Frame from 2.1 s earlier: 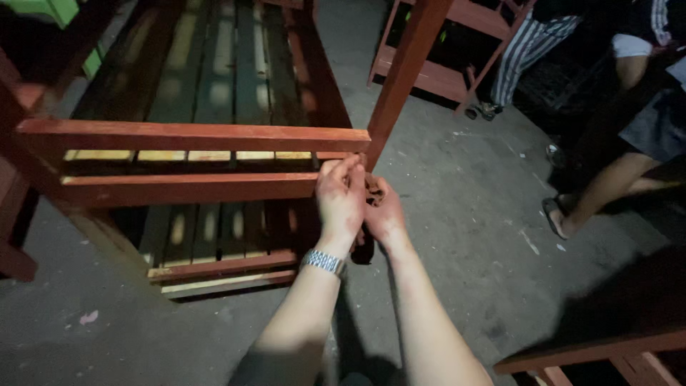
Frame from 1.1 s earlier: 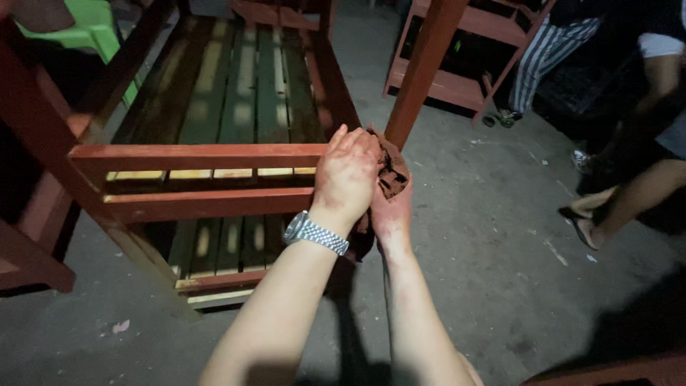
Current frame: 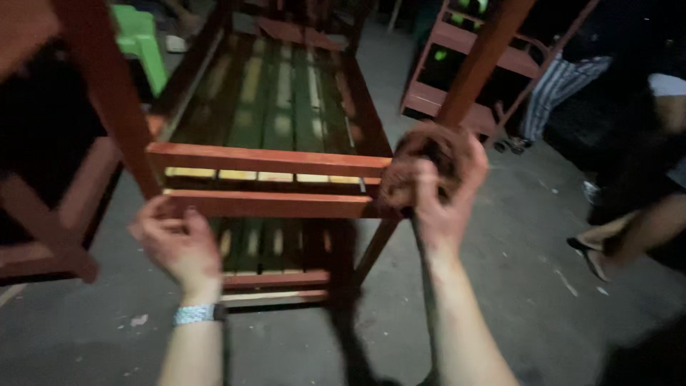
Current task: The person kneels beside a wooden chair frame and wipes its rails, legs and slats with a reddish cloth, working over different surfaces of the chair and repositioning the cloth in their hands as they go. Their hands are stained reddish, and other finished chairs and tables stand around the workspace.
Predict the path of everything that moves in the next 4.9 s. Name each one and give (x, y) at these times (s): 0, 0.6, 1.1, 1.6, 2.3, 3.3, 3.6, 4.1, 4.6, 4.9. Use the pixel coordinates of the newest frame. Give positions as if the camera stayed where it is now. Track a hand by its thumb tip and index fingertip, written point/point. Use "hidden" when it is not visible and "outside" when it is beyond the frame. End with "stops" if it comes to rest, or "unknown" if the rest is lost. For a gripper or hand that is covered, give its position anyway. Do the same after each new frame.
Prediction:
reddish-brown cloth: (421, 166) (276, 176) (265, 164) (385, 169) (435, 228) (227, 169) (211, 182) (183, 219) (189, 224) (198, 240)
left hand: (196, 210)/(168, 198) (181, 187)/(151, 173) (177, 189)/(152, 180) (182, 185)/(159, 176) (182, 184)/(153, 173) (162, 177)/(165, 171) (167, 175)/(164, 169) (168, 172)/(163, 164) (165, 171)/(163, 166) (161, 168)/(158, 164)
right hand: (419, 168)/(465, 138) (252, 157)/(243, 143) (294, 171)/(282, 150) (394, 192)/(410, 171) (461, 225)/(473, 192) (221, 186)/(235, 158) (187, 199)/(219, 175) (179, 184)/(180, 166) (167, 185)/(173, 166) (195, 224)/(196, 174)

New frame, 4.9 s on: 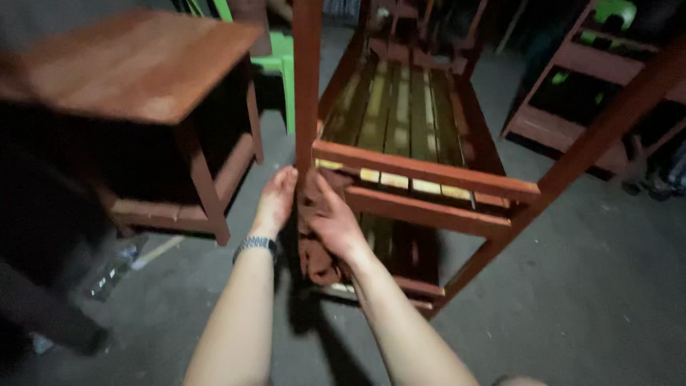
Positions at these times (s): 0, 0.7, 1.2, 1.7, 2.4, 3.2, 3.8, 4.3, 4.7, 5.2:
reddish-brown cloth: (315, 231) (328, 197) (296, 249) (331, 188) (320, 200) (297, 283) (297, 252) (287, 245) (290, 255) (287, 252)
left hand: (296, 166)/(292, 163) (284, 179)/(289, 169) (267, 228)/(273, 216) (308, 180)/(277, 164) (287, 231)/(281, 223) (286, 297)/(275, 296) (269, 256)/(266, 250) (277, 257)/(274, 250) (280, 264)/(275, 257) (275, 268)/(270, 261)
right hand: (316, 217)/(322, 175) (313, 220)/(312, 192) (309, 307)/(316, 262) (365, 226)/(384, 184) (319, 216)/(289, 200) (313, 257)/(299, 254) (345, 230)/(338, 222) (302, 219)/(311, 214) (304, 234)/(323, 223) (297, 242)/(332, 214)

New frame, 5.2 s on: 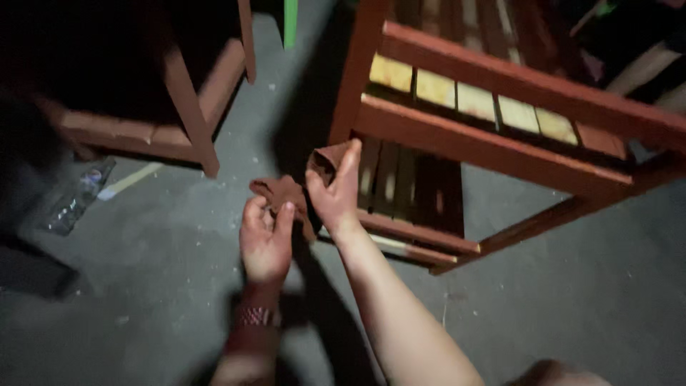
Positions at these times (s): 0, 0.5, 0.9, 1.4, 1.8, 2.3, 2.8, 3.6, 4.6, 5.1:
reddish-brown cloth: (300, 188) (302, 220) (329, 202) (307, 166) (303, 190) (312, 215) (317, 227) (359, 215) (344, 238) (342, 259)
left hand: (288, 207)/(281, 198) (287, 221)/(276, 219) (279, 206)/(274, 200) (277, 181)/(276, 164) (274, 202)/(278, 190) (275, 208)/(289, 201) (279, 227)/(296, 224) (336, 245)/(339, 238) (325, 241)/(325, 234) (351, 269)/(340, 237)
right hand: (311, 176)/(355, 145) (323, 216)/(333, 187) (387, 180)/(383, 170) (322, 137)/(328, 131) (307, 168)/(313, 163) (317, 221)/(325, 194) (331, 240)/(323, 225) (330, 222)/(339, 194) (333, 231)/(336, 224) (365, 246)/(353, 232)

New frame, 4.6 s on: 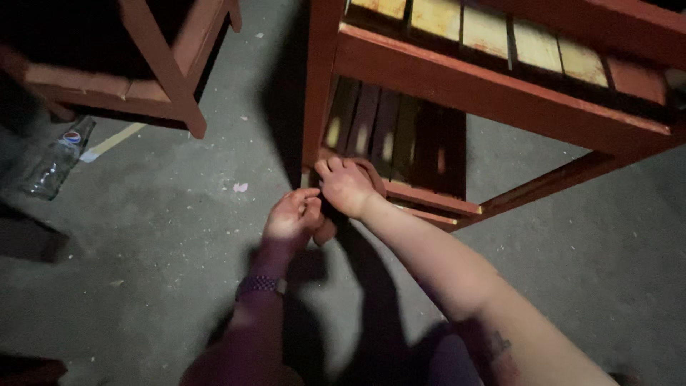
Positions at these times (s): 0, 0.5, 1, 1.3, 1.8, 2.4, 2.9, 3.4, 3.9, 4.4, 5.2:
reddish-brown cloth: (338, 198) (335, 220) (316, 207) (318, 199) (331, 208) (345, 207) (324, 199) (309, 208) (315, 207) (336, 243) (329, 212)
left hand: (317, 202)/(317, 194) (344, 230)/(333, 198) (325, 215)/(329, 195) (328, 215)/(316, 205) (340, 215)/(332, 210) (337, 208)/(334, 184) (302, 196)/(310, 190) (289, 199)/(297, 190) (305, 200)/(312, 183) (316, 228)/(324, 238) (322, 209)/(340, 216)
right hand: (327, 191)/(331, 184) (360, 206)/(346, 192) (316, 188)/(323, 152) (323, 186)/(339, 156) (325, 163)/(334, 156) (335, 158)/(351, 147) (326, 152)/(336, 156) (320, 167)/(332, 150) (323, 153)/(329, 147) (368, 197)/(376, 189) (325, 206)/(324, 171)

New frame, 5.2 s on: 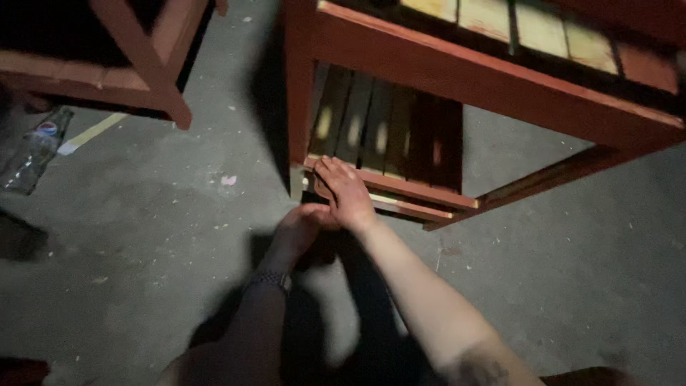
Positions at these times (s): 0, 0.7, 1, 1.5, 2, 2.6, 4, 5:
reddish-brown cloth: (322, 204) (318, 195) (334, 200) (333, 200) (344, 202) (306, 198) (428, 226) (438, 250)
left hand: (315, 201)/(333, 208) (317, 208)/(326, 201) (333, 218)/(337, 211) (333, 215)/(342, 209) (336, 217)/(340, 204) (280, 197)/(295, 176) (405, 236)/(411, 222) (436, 215)/(444, 212)
right hand: (317, 198)/(316, 162) (326, 179)/(318, 153) (343, 186)/(334, 168) (340, 181)/(331, 169) (355, 176)/(348, 164) (317, 143)/(322, 141) (454, 222)/(461, 194) (462, 247)/(462, 228)

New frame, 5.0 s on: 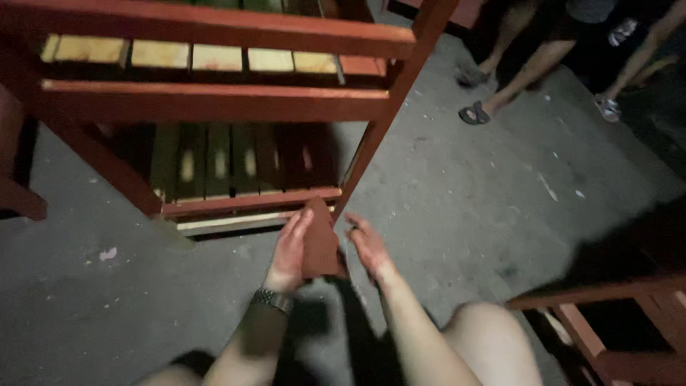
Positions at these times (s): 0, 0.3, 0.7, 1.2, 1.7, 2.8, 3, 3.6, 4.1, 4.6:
reddish-brown cloth: (320, 241) (317, 176) (326, 177) (323, 166) (319, 195) (341, 180) (350, 167) (368, 150) (355, 162) (361, 221)
left hand: (305, 212)/(318, 206) (289, 147)/(307, 139) (379, 173)/(331, 136) (346, 163)/(323, 140) (346, 198)/(322, 178) (371, 176)/(354, 175) (389, 162)/(378, 152) (384, 138)/(377, 131) (376, 165)/(377, 160) (366, 221)/(371, 217)
right hand: (351, 230)/(349, 214) (323, 239)/(318, 234) (337, 217)/(335, 214) (323, 207)/(321, 199) (357, 217)/(360, 204) (347, 235)/(353, 216) (354, 232)/(355, 219) (374, 224)/(371, 218) (364, 224)/(360, 216) (357, 214)/(346, 208)

